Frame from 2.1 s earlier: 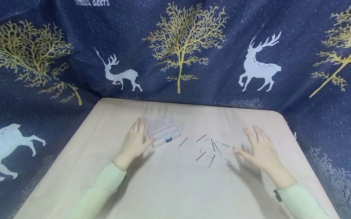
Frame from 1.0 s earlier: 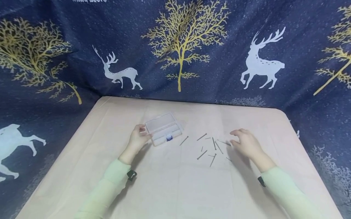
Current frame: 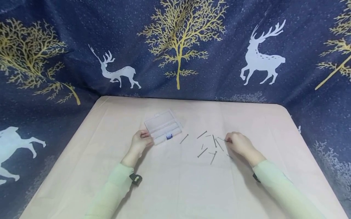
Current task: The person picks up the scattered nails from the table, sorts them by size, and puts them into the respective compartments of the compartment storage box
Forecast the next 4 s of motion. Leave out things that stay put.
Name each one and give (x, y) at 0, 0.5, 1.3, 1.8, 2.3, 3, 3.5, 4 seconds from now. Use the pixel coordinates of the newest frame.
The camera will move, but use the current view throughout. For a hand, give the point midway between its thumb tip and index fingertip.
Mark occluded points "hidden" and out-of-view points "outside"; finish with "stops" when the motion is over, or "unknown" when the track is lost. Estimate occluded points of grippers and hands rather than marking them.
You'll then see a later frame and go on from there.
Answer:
long steel nail: (223, 140) (223, 141) (223, 140) (223, 141) (216, 133) (200, 127) (188, 125) (178, 125)
right hand: (227, 142) (227, 143) (228, 143) (227, 142) (217, 135) (204, 128) (194, 127) (182, 125)

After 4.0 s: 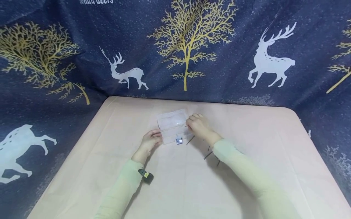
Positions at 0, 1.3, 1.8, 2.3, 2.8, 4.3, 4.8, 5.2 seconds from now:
long steel nail: (190, 141) (190, 141) (190, 141) (189, 142) (192, 144) (185, 132) (181, 128) (179, 129)
right hand: (188, 126) (183, 128) (189, 138) (190, 143) (192, 144) (186, 130) (182, 127) (179, 128)

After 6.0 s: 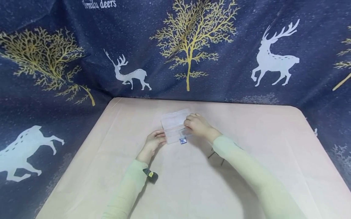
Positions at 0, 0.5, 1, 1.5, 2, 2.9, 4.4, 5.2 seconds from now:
long steel nail: (212, 154) (212, 154) (212, 154) (212, 154) (212, 155) (212, 156) (198, 137) (187, 128)
right hand: (186, 127) (194, 131) (202, 142) (209, 152) (213, 155) (211, 157) (200, 136) (190, 127)

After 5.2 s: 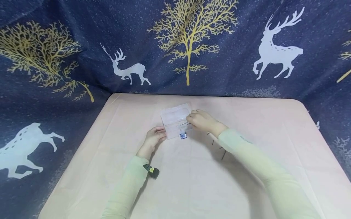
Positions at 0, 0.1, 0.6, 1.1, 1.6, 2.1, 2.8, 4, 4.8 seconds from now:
right hand: (190, 123) (189, 123) (186, 124) (183, 125) (182, 126) (184, 127) (199, 135) (219, 151) (224, 156)

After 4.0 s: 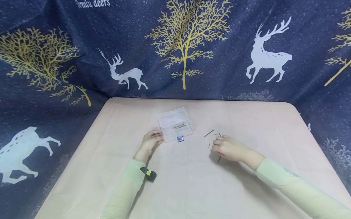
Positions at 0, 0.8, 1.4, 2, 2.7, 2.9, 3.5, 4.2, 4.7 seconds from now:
long steel nail: (220, 158) (220, 158) (219, 159) (217, 153) (210, 147) (209, 145) (203, 138) (195, 133) (188, 129)
right hand: (215, 152) (220, 158) (219, 158) (218, 152) (213, 146) (211, 144) (204, 137) (196, 132) (190, 127)

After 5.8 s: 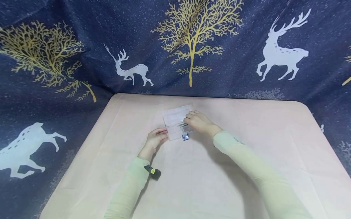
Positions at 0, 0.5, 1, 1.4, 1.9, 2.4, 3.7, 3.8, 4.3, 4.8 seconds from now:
right hand: (187, 123) (185, 125) (186, 126) (192, 128) (198, 130) (207, 132) (230, 136) (230, 136) (229, 140) (226, 137)

